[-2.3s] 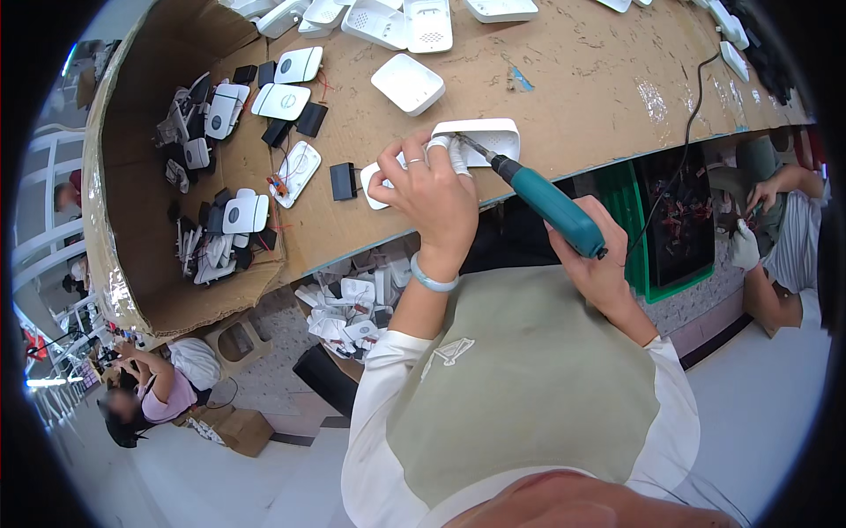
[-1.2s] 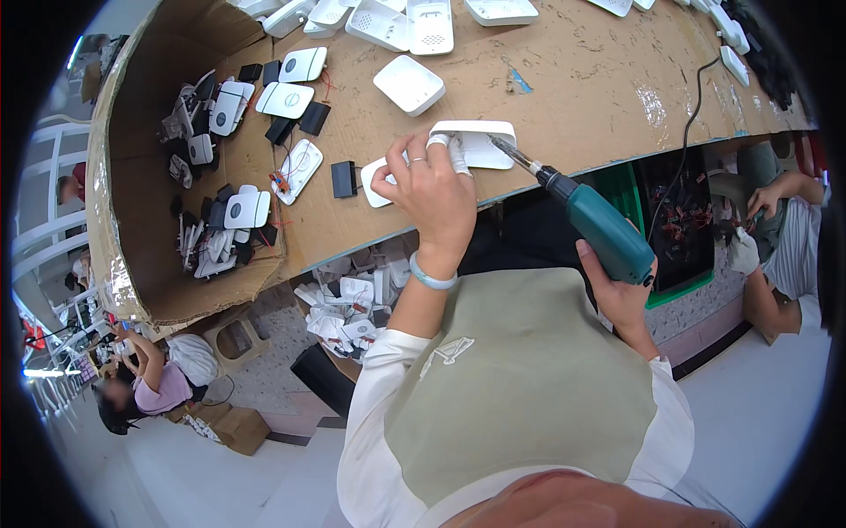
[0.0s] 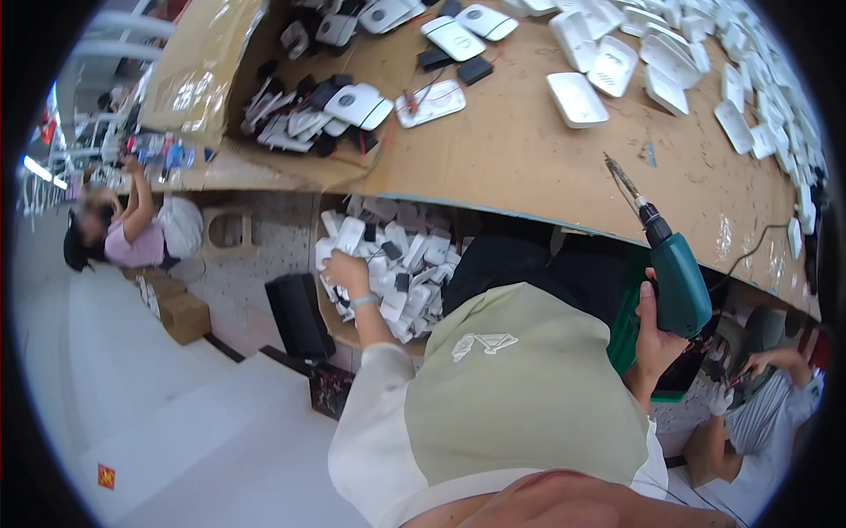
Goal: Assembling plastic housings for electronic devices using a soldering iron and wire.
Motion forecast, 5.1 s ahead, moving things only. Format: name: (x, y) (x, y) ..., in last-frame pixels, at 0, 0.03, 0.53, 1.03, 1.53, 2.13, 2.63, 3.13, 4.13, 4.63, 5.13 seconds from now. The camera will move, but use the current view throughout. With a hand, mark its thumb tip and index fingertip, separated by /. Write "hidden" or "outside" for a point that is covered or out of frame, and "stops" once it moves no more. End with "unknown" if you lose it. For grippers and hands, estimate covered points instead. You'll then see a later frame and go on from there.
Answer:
teal soldering gun: (671, 268) (673, 267) (706, 276) (692, 258) (656, 254) (630, 226) (624, 223) (623, 223) (650, 251) (659, 264) (648, 260)
white plastic housing shell: (578, 99) (578, 99) (557, 119) (561, 145) (561, 145) (563, 136) stops
white wired cover with black module: (430, 103) (430, 103) (430, 103) (436, 105) (490, 149) (496, 156) (497, 159) (497, 159) (497, 159) (533, 166) (496, 152)
left hand: (349, 260)/(336, 257) (351, 260)/(336, 255) (563, 154)/(562, 150) (436, 109)/(434, 95) (506, 183)/(506, 170) (555, 158)/(550, 154) (552, 159)/(552, 154) (551, 162)/(554, 155) (553, 162)/(554, 156) (550, 163)/(546, 146) (551, 159)/(552, 144)
right hand: (646, 283)/(661, 266) (648, 283)/(662, 267) (676, 284)/(687, 273) (666, 267)/(677, 255) (638, 267)/(648, 259) (621, 245)/(634, 242) (619, 245)/(631, 238) (619, 247)/(630, 237) (632, 267)/(646, 260) (638, 276)/(649, 271) (630, 274)/(642, 268)

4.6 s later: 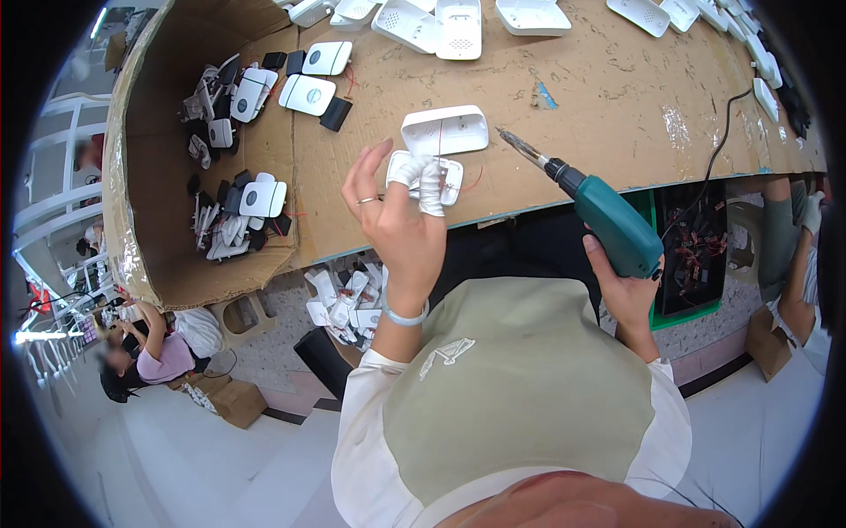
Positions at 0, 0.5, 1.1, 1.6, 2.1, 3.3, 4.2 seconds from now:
teal soldering gun: (607, 215) (589, 218) (552, 197) (549, 195) (548, 194) (605, 232) (561, 201)
white wired cover with black module: (426, 177) (392, 176) (387, 184) stops
left hand: (432, 171)/(419, 157) (449, 155)/(443, 140) (457, 151)/(448, 152) (458, 151)/(450, 150) (457, 152)/(450, 149) (451, 154)/(440, 142) (443, 154)/(447, 141)
right hand: (586, 238)/(597, 228) (574, 241)/(585, 229) (550, 223)/(561, 208) (551, 222)/(560, 212) (548, 220)/(559, 209) (581, 251)/(595, 241) (553, 227)/(566, 213)

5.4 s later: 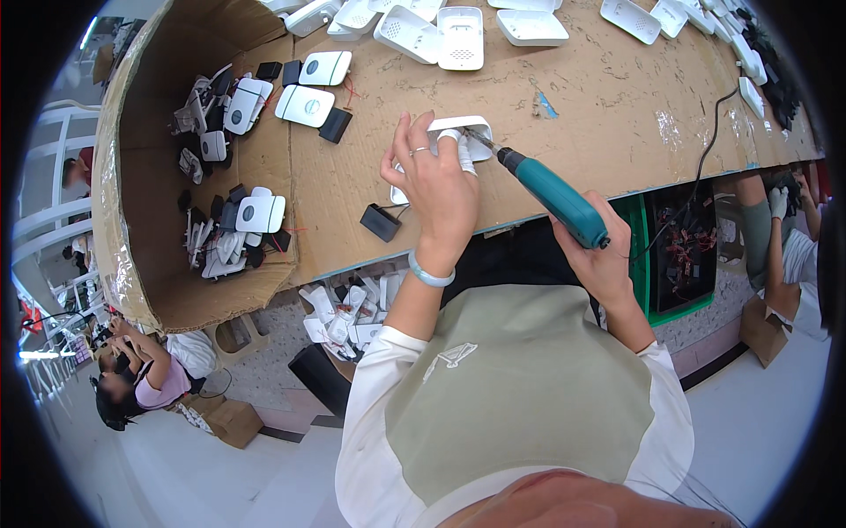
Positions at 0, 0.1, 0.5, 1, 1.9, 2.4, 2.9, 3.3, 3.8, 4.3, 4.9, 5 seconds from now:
teal soldering gun: (550, 191) (550, 191) (555, 194) (588, 207) (627, 199) (652, 201) (671, 202) (675, 189) (672, 196) (662, 204) (667, 220) (660, 214)
white plastic housing shell: (457, 136) (457, 136) (458, 136) (457, 135) (339, 324) hidden hidden hidden hidden hidden hidden hidden
white wired cover with black module: (399, 191) (399, 191) (399, 191) (399, 191) (330, 340) hidden hidden hidden hidden hidden hidden hidden
white plastic housing shell: (460, 38) (460, 38) (460, 38) (460, 38) (460, 38) (460, 38) (483, 76) (516, 170) (514, 170) (514, 170) (484, 137) (481, 135)
white wired cover with black module: (325, 69) (325, 69) (325, 69) (325, 69) (325, 69) (325, 69) (325, 69) (325, 69) (322, 67) (403, 198) stops
left hand: (448, 157)/(451, 143) (448, 157)/(451, 143) (447, 159)/(450, 145) (451, 157)/(449, 143) (341, 329)/(343, 315) (390, 292)/(382, 292) (468, 108)/(469, 96) (492, 184)/(491, 167) (335, 79)/(314, 59) (372, 216)/(363, 193) (495, 182)/(490, 179) (498, 184)/(491, 177)
right hand: (558, 222)/(567, 208) (559, 222)/(566, 208) (559, 221)/(567, 206) (575, 231)/(586, 222) (601, 225)/(611, 203) (619, 227)/(630, 204) (639, 225)/(649, 207) (644, 210)/(650, 195) (640, 218)/(651, 197) (630, 222)/(638, 203) (631, 238)/(644, 217) (624, 234)/(635, 211)

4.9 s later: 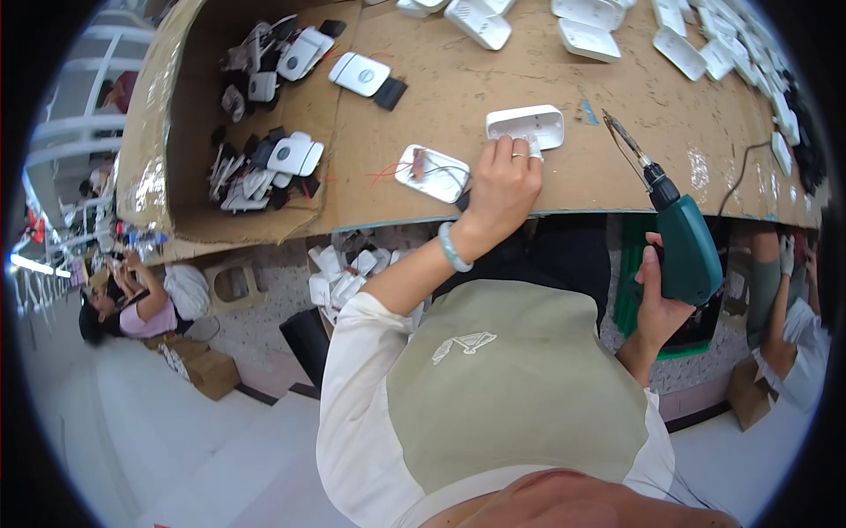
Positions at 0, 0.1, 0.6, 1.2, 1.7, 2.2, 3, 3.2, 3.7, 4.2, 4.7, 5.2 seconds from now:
teal soldering gun: (683, 236) (677, 229) (661, 214) (635, 223) (605, 211) (594, 207) (582, 205) (583, 206) (593, 208) (624, 232) (629, 240) (624, 233)
white wired cover with black module: (432, 173) (432, 173) (433, 175) (467, 142) (462, 123) (459, 134) stops
left hand: (527, 173)/(523, 169) (530, 175)/(525, 167) (391, 165)/(366, 159) (501, 177)/(507, 166) (509, 156)/(508, 154) (514, 146)/(509, 156) (516, 145)/(512, 151) (516, 144)/(512, 150) (516, 144)/(513, 150) (521, 141)/(513, 144) (505, 147)/(520, 127) (515, 142)/(518, 112)
right hand: (647, 247)/(662, 230) (641, 242)/(655, 223) (630, 231)/(641, 210) (612, 239)/(623, 229) (598, 232)/(611, 220) (590, 231)/(603, 216) (587, 230)/(597, 218) (588, 232)/(597, 220) (591, 232)/(604, 215) (605, 247)/(619, 235) (608, 255)/(621, 244) (605, 250)/(619, 237)

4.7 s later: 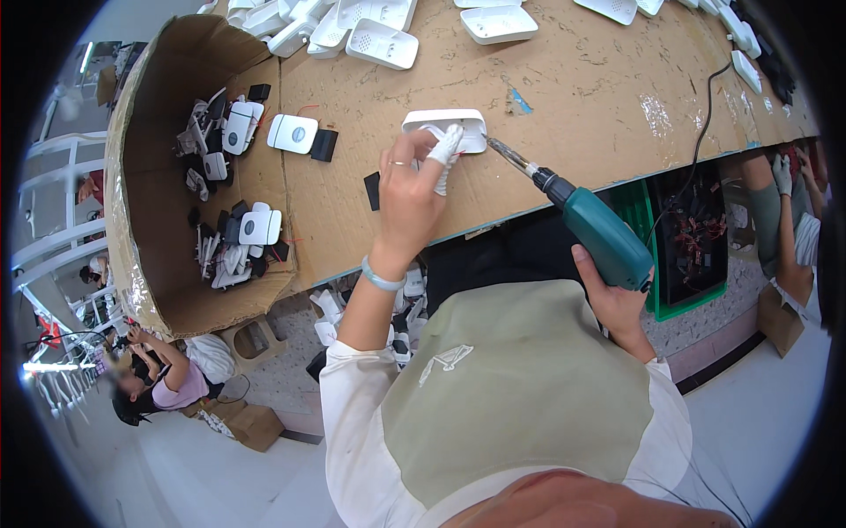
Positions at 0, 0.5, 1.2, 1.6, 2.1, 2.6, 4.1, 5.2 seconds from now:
teal soldering gun: (596, 227) (588, 221) (556, 200) (548, 194) (548, 193) (546, 194) (587, 211) (608, 188)
white plastic housing shell: (444, 131) (447, 128) (453, 129) (455, 129) (455, 129) (456, 129) (455, 129) (363, 317)
white wired cover with black module: (395, 166) (395, 166) (395, 166) (395, 166) (395, 166) (395, 166) (395, 166) (333, 330)
left hand: (445, 164)/(453, 141) (453, 157)/(444, 128) (454, 144)/(449, 135) (458, 142)/(451, 132) unknown
right hand: (576, 249)/(588, 234) (572, 243)/(584, 226) (551, 225)/(563, 210) (545, 217)/(558, 204) (545, 218)/(557, 207) (545, 216)/(556, 207) (567, 235)/(581, 224) (579, 218)/(591, 203)

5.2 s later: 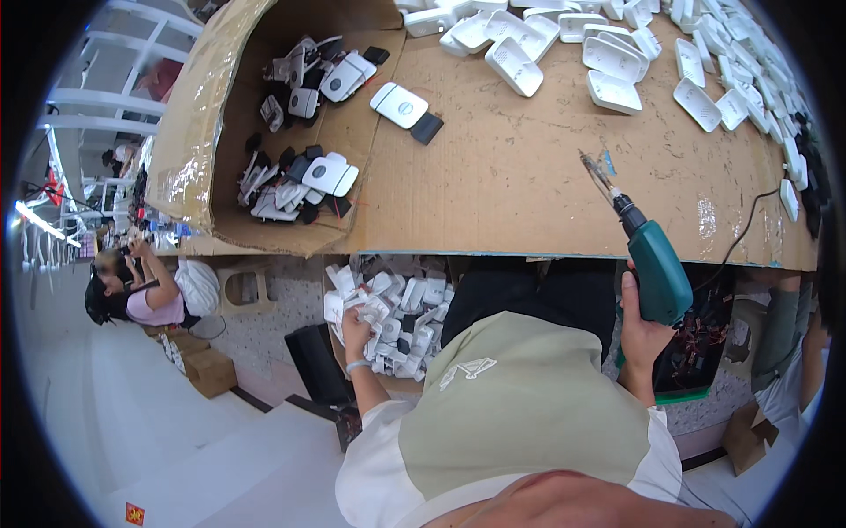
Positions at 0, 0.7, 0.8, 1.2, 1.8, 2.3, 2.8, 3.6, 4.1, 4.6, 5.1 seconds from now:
teal soldering gun: (653, 259) (687, 271) (684, 263) (689, 261) (712, 225) (693, 253) (673, 257) (580, 248) (575, 243) (571, 239) (568, 238)
white plastic housing shell: (514, 66) (532, 109) (530, 124) (544, 166) (524, 166) stops
white wired cover with black module: (399, 104) (399, 104) (399, 104) (399, 104) (429, 170) (431, 190) (435, 191) (439, 218) stops
left hand: (370, 317)/(366, 310) (509, 114)/(502, 82) (509, 136)/(517, 103) (542, 162)/(546, 130) (490, 167)/(485, 158) (422, 192)/(372, 183) (408, 162)/(399, 154) (499, 186)/(493, 174) (501, 185)/(493, 176) (500, 183)/(493, 171) (499, 190)/(493, 181)
right hand: (623, 276)/(636, 267) (658, 281)/(668, 268) (656, 276)/(667, 264) (660, 270)/(669, 257) (682, 236)/(689, 228) (664, 264)/(671, 252) (639, 270)/(652, 254) (577, 267)/(589, 253) unknown

